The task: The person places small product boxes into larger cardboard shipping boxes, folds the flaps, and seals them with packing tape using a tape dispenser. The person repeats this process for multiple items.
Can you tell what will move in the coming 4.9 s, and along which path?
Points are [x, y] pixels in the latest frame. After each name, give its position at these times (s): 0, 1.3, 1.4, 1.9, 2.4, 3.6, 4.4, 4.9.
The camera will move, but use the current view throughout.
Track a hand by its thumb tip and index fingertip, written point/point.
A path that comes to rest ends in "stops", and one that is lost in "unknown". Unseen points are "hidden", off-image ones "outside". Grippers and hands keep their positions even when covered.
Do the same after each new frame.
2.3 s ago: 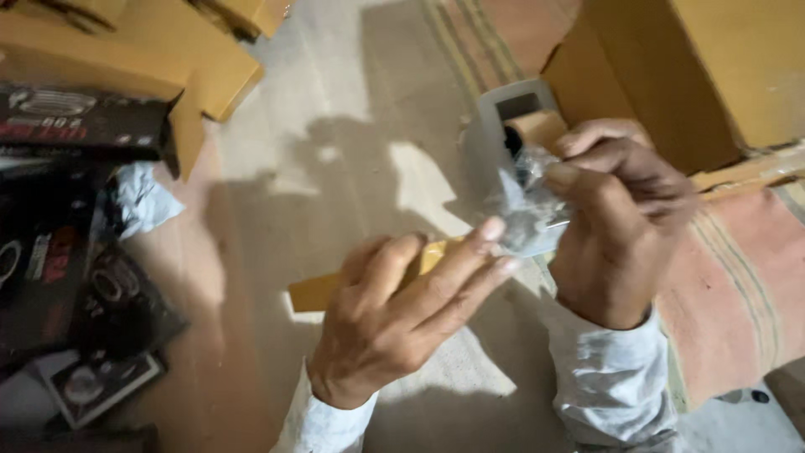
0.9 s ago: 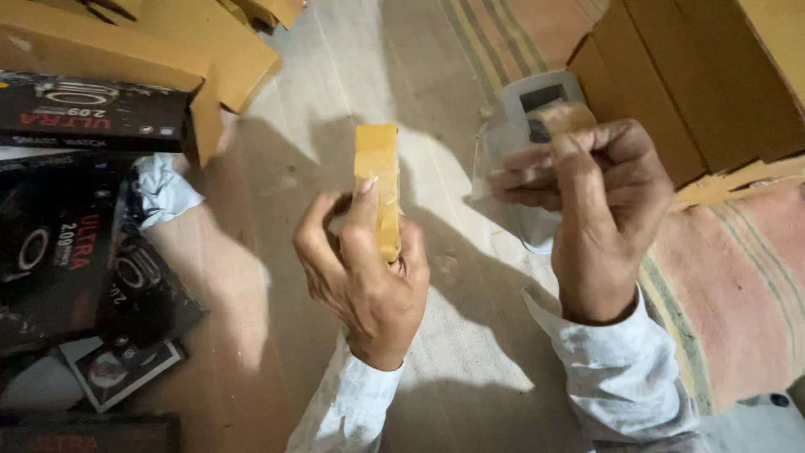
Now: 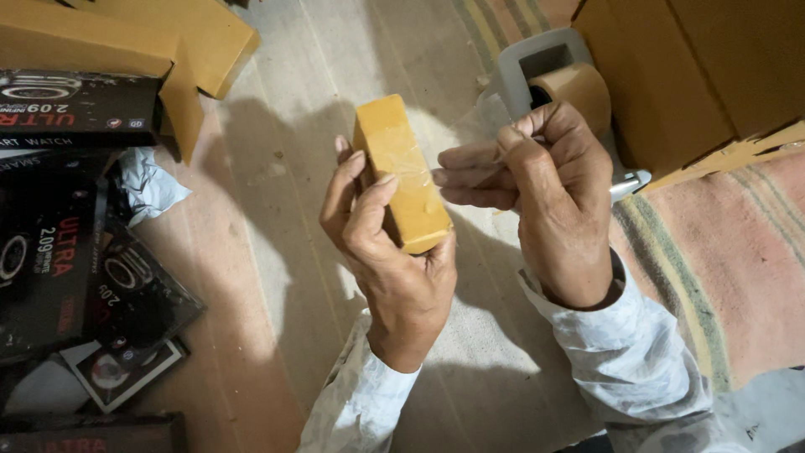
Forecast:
slim brown cardboard box: [402, 174] [415, 242] [408, 245] [403, 249] [409, 255] [301, 220] [367, 205] [393, 201]
strip of clear tape: [463, 157] [379, 174] [377, 177] [387, 176] [395, 208] hidden hidden hidden
left hand: [441, 205]/[388, 180] [411, 243]/[358, 170] [411, 227]/[355, 171] [395, 197]/[362, 179] [377, 205]/[358, 228] [145, 210]/[199, 225] [282, 168]/[282, 177] [325, 170]/[318, 186]
right hand: [523, 131]/[512, 136] [418, 211]/[421, 149] [418, 198]/[427, 142] [409, 206]/[436, 172] [423, 208]/[442, 195] [371, 214]/[408, 165] [425, 124]/[429, 123] [337, 210]/[335, 153]

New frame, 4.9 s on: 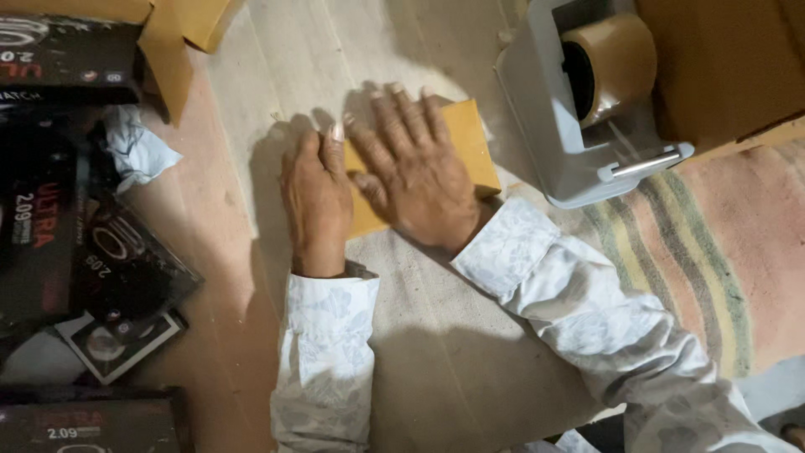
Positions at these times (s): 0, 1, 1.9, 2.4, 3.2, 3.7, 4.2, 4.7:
slim brown cardboard box: [409, 170] [394, 156] [397, 159] [404, 160] [390, 145] [395, 145] [397, 156] [401, 153]
left hand: [338, 131]/[329, 148] [404, 223]/[388, 134] [382, 145]/[349, 122] [374, 135]/[332, 133] [385, 146]/[360, 102] [347, 124]/[326, 107] [359, 123]/[328, 130] [365, 132]/[350, 132]
right hand: [349, 176]/[350, 112] [401, 200]/[397, 111] [400, 141]/[431, 97] [416, 109]/[457, 81] [398, 171]/[394, 110] [427, 94]/[449, 71] [433, 99]/[441, 91] [430, 101]/[436, 86]

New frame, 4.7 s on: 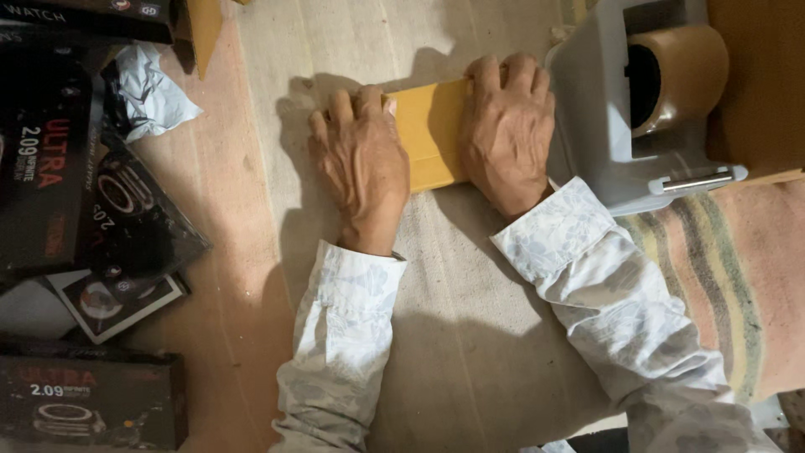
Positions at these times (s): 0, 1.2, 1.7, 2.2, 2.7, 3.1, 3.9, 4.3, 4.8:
slim brown cardboard box: [430, 136] [433, 145] [423, 116] [463, 129] outside outside hidden hidden hidden
left hand: [396, 108]/[379, 106] [389, 112]/[348, 91] [355, 81]/[351, 61] [202, 81]/[273, 38] [332, 70]/[341, 76] [334, 71]/[341, 76] [341, 81]/[353, 89] [269, 71]/[243, 58] [219, 50]/[192, 32]
right hand: [471, 85]/[479, 71] [478, 92]/[510, 71] [467, 147]/[561, 3] [528, 262]/[578, 150] outside outside [625, 188]/outside [457, 98]/[469, 61] [425, 115]/[418, 101]

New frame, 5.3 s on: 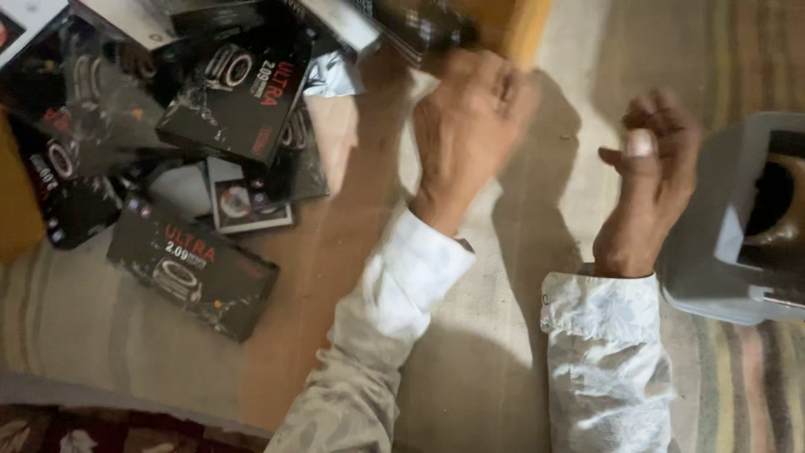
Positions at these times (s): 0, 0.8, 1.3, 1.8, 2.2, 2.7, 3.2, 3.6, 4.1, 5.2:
brown cardboard box with foam lining: [503, 25] [542, 71] [583, 92] [706, 102] [746, 84] [769, 95] [665, 90] [619, 102] [580, 86] [580, 121]
black ULTRA smart watch box: [421, 28] [485, 85] [392, 89] [457, 184] [457, 184] [457, 184] [457, 184] [457, 184] [457, 184] outside
left hand: [525, 77]/[506, 85] [504, 120]/[470, 23] [451, 101]/[393, 15] [583, 172]/[600, 49] [601, 81]/[615, 66] [600, 115]/[584, 37] [486, 61]/[497, 16] [482, 66]/[457, 10] [464, 38]/[443, 42] [506, 83]/[465, 100]
right hand: [635, 136]/[656, 100] [519, 134]/[589, 72] [709, 115]/[715, 104] outside outside outside outside outside [787, 149]/[772, 124] outside

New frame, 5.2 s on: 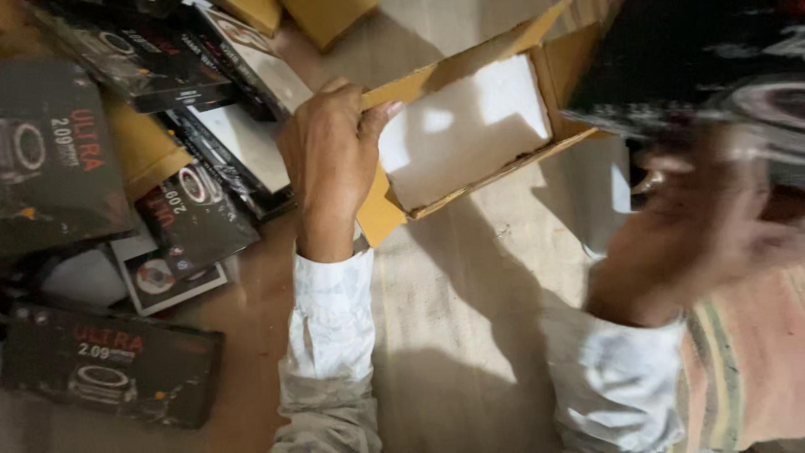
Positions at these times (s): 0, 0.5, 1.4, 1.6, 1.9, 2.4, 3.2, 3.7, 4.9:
brown cardboard box with foam lining: [463, 128] [453, 123] [469, 146] [469, 147] [471, 150] [458, 144] [437, 164] [469, 166] [507, 148]
black ULTRA smart watch box: [704, 69] [543, 104] [461, 136] [470, 149] [466, 142] [466, 142] hidden hidden hidden
left hand: [387, 105]/[354, 127] [391, 99]/[353, 126] [409, 157]/[395, 123] [420, 183]/[419, 123] [421, 153]/[415, 108] [404, 89]/[398, 79] [453, 222]/[491, 148] [422, 172]/[452, 102] [602, 240]/[569, 161]
right hand: [703, 153]/[742, 138] [519, 153]/[541, 127] [470, 180]/[483, 168] [489, 157]/[507, 159] [541, 153]/[547, 139] [544, 142]/[543, 116] [530, 136]/[540, 138] [517, 186]/[542, 211] [547, 170]/[560, 178]

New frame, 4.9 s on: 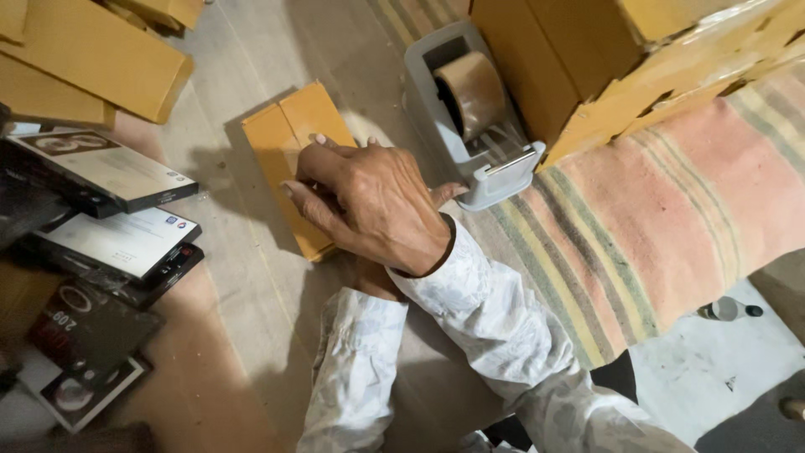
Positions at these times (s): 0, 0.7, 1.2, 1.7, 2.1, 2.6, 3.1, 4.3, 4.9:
brown cardboard box with foam lining: [308, 170] [305, 193] [310, 201] [301, 198] [299, 196] [298, 194] [298, 187] [310, 172] [306, 175]
strip of clear tape: hidden hidden [495, 170] [497, 179] [495, 182] [495, 180] [501, 192] [301, 161] [291, 180]
left hand: [435, 200]/[366, 153] [447, 209]/[365, 174] [410, 204]/[366, 172] [437, 208]/[372, 178] [436, 205]/[370, 177] [432, 206]/[367, 178] [430, 204]/[368, 175] [437, 188]/[416, 164] [445, 192]/[443, 169]
right hand: [295, 188]/[319, 185] [481, 150]/[493, 120] [513, 166]/[529, 152] [516, 190]/[526, 182] [516, 196]/[516, 198] [509, 196]/[513, 192] [494, 204]/[494, 208] [288, 165]/[332, 144] [309, 228]/[348, 156]

